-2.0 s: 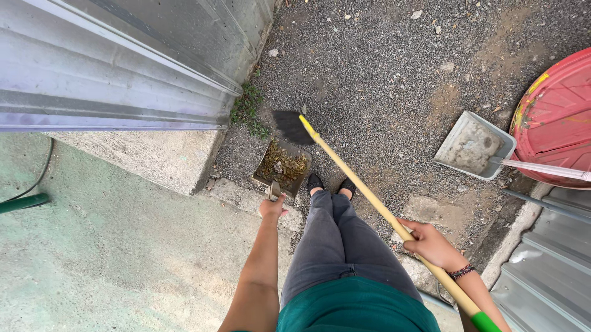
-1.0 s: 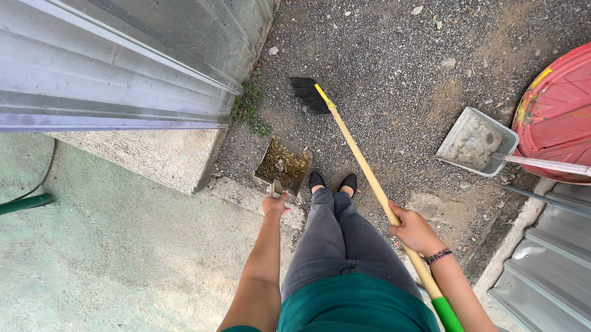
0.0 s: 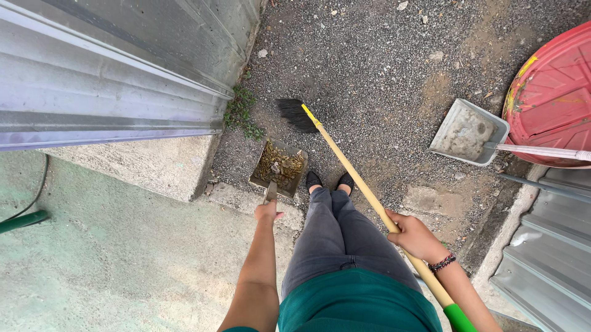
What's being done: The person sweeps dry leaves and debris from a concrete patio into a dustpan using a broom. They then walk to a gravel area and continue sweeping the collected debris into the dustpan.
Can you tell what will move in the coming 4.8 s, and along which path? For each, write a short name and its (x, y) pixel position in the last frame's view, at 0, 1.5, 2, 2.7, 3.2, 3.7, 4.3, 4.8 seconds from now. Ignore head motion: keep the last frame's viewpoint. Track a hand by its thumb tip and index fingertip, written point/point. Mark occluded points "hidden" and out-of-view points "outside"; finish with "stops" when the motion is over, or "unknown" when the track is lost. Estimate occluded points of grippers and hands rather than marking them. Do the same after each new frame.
broom with wooden handle and black bristles: (368, 195) (446, 116) (431, 141) (414, 137) (436, 126) (449, 127) (504, 109) (572, 66)
metal dustpan with upright handle, holding dry leaves: (278, 169) (336, 92) (341, 78) (341, 74) (339, 76) (345, 80) (390, 42) (428, 8)
left hand: (276, 196)/(274, 208) (319, 116)/(313, 131) (333, 99)/(323, 112) (333, 98)/(317, 111) (320, 99)/(309, 110) (314, 92)/(305, 107) (356, 51)/(346, 70) (388, 16)/(377, 34)
right hand: (389, 237)/(386, 211) (450, 157)/(450, 144) (450, 174)/(445, 159) (423, 166)/(420, 155) (453, 170)/(450, 153) (454, 154)/(451, 144) (506, 120)/(497, 124) (577, 82)/(562, 83)

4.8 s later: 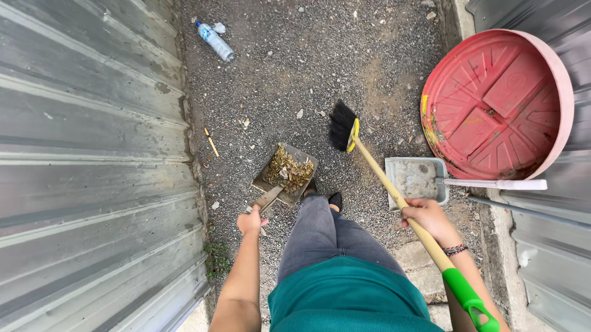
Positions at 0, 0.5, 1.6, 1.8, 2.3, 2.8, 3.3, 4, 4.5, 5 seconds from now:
broom with wooden handle and black bristles: (395, 194) (398, 157) (362, 125) (365, 132) (364, 129) (370, 125) (368, 141) (387, 151) (392, 161) (378, 172)
metal dustpan with upright handle, holding dry leaves: (285, 175) (291, 150) (292, 110) (292, 110) (295, 111) (295, 111) (295, 112) (299, 117) (305, 118) (307, 118)
left hand: (257, 203)/(258, 214) (266, 168)/(265, 180) (285, 133)/(281, 145) (287, 134)/(283, 146) (293, 131)/(292, 140) (294, 132)/(292, 142) (288, 135)/(287, 145) (286, 134)/(282, 144) (295, 135)/(287, 143) (298, 137)/(291, 146)
right hand: (402, 211)/(399, 205) (401, 178)/(400, 169) (362, 146)/(367, 137) (373, 154)/(376, 146) (361, 148)/(368, 139) (377, 153)/(381, 138) (374, 164)/(376, 149) (381, 171)/(390, 162) (395, 181)/(396, 171) (377, 188)/(382, 180)

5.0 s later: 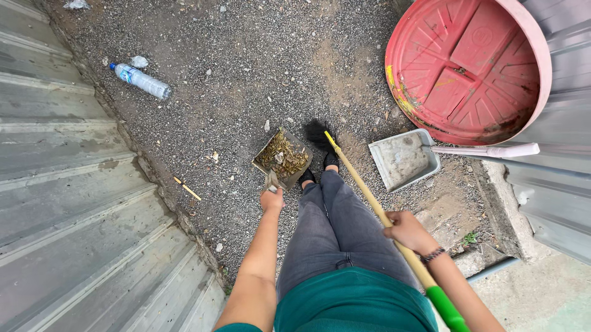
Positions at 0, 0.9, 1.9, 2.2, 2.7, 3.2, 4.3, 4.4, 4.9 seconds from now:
broom with wooden handle and black bristles: (380, 211) (390, 206) (399, 201) (422, 194) (425, 199) (436, 194) (407, 207) (413, 215) (427, 208)
metal dustpan with upright handle, holding dry leaves: (282, 160) (281, 160) (296, 153) (319, 141) (343, 137) stops
left hand: (281, 184)/(276, 194) (281, 186)/(273, 196) (285, 175)/(281, 185) (304, 166)/(298, 175) (332, 157)/(319, 162) (334, 163)/(320, 166) (328, 167)/(319, 175) (327, 167)/(318, 174) (323, 166)/(314, 173)
right hand: (386, 233)/(386, 215) (401, 231)/(395, 208) (404, 228)/(403, 205) (419, 227)/(427, 205) (419, 231)/(429, 213) (431, 233)/(439, 212) (409, 239)/(410, 216) (417, 249)/(417, 224) (427, 252)/(431, 223)

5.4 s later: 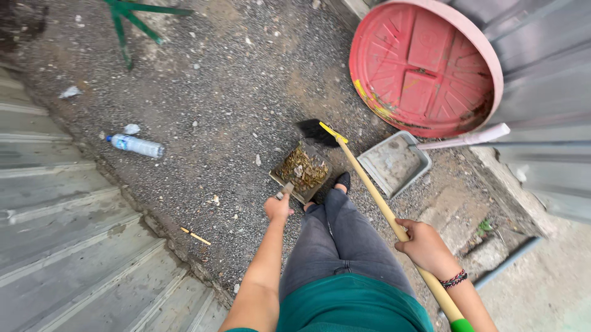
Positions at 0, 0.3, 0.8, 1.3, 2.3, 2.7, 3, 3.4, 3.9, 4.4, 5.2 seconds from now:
broom with wooden handle and black bristles: (388, 214) (369, 204) (363, 161) (355, 84) outside outside outside outside outside (295, 6) outside
metal dustpan with upright handle, holding dry leaves: (300, 173) (281, 181) (265, 155) (255, 106) (212, 40) (212, 26) (215, 23) (216, 23) (216, 23) (219, 26) (219, 29)
left hand: (288, 192)/(286, 203) (272, 198)/(274, 210) (251, 175)/(257, 189) (236, 134)/(243, 148) (208, 55)/(211, 73) (208, 42)/(211, 61) (216, 44)/(220, 60) (221, 44)/(223, 59) (224, 42)/(225, 56) (225, 45)/(222, 63) (225, 48)/(217, 68)
right hand: (398, 246)/(397, 220) (379, 229)/(376, 206) (370, 177)/(360, 158) (362, 101)/(353, 91) (303, 24)/(299, 17) (305, 7)/(301, 0) outside outside (303, 7)/(302, 3) (319, 15)/(317, 16) (324, 5)/(324, 2)

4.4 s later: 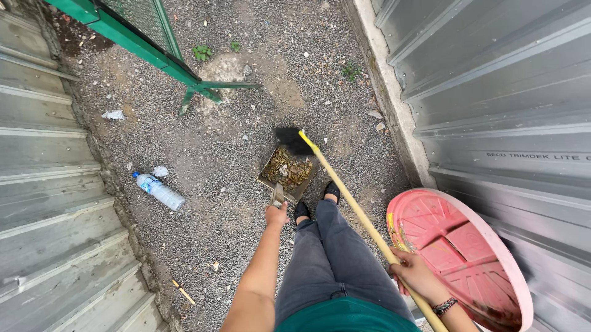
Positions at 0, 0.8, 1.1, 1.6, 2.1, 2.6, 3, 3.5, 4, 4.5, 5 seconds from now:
broom with wooden handle and black bristles: (370, 229) (395, 225) (395, 215) (382, 240) (376, 216) (366, 240) (374, 223) (350, 201) (360, 222) (353, 221) (357, 217)
metal dustpan with upright handle, holding dry leaves: (287, 172) (286, 175) (286, 176) (285, 175) (285, 176) (284, 177) (282, 178) (274, 187) stops
left hand: (287, 199)/(277, 207) (285, 201)/(271, 210) (286, 201)/(270, 210) (285, 203)/(267, 212) (282, 206)/(266, 213) (280, 205)/(266, 213) (275, 206)/(266, 214) (261, 210)/(259, 220) (267, 213)/(260, 224) stops
right hand: (392, 268)/(387, 249) (400, 260)/(399, 242) (400, 253)/(400, 235) (388, 270)/(387, 253) (378, 242)/(379, 223) (373, 266)/(373, 243) (385, 258)/(382, 234) (353, 224)/(353, 201) (371, 253)/(368, 228) (361, 247)/(358, 221) (366, 246)/(365, 221)

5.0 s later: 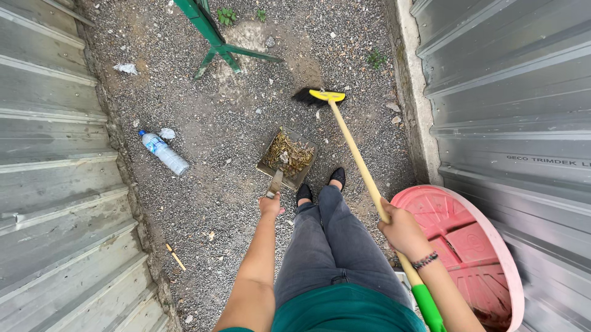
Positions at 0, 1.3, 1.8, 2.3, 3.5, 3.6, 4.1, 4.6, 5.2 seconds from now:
broom with wooden handle and black bristles: (376, 196) (371, 216) (390, 217) (365, 233) (372, 226) (367, 222) (371, 232) (368, 221) (359, 198)
metal dustpan with upright handle, holding dry leaves: (286, 160) (280, 165) (281, 167) (281, 167) (281, 168) (281, 169) (281, 168) (278, 172) (273, 175)
left hand: (279, 189)/(267, 198) (275, 191)/(262, 199) (280, 194)/(265, 200) (282, 195)/(267, 201) (279, 198)/(262, 204) (278, 199)/(262, 204) (277, 199)/(259, 206) (271, 196)/(258, 203) (265, 197)/(254, 207)
right hand: (381, 225)/(383, 201) (370, 239)/(374, 218) (399, 244)/(397, 225) (366, 246)/(366, 229) (379, 254)/(377, 230) (371, 248)/(370, 228) (375, 255)/(373, 233) (376, 251)/(374, 226) (368, 221)/(364, 198)

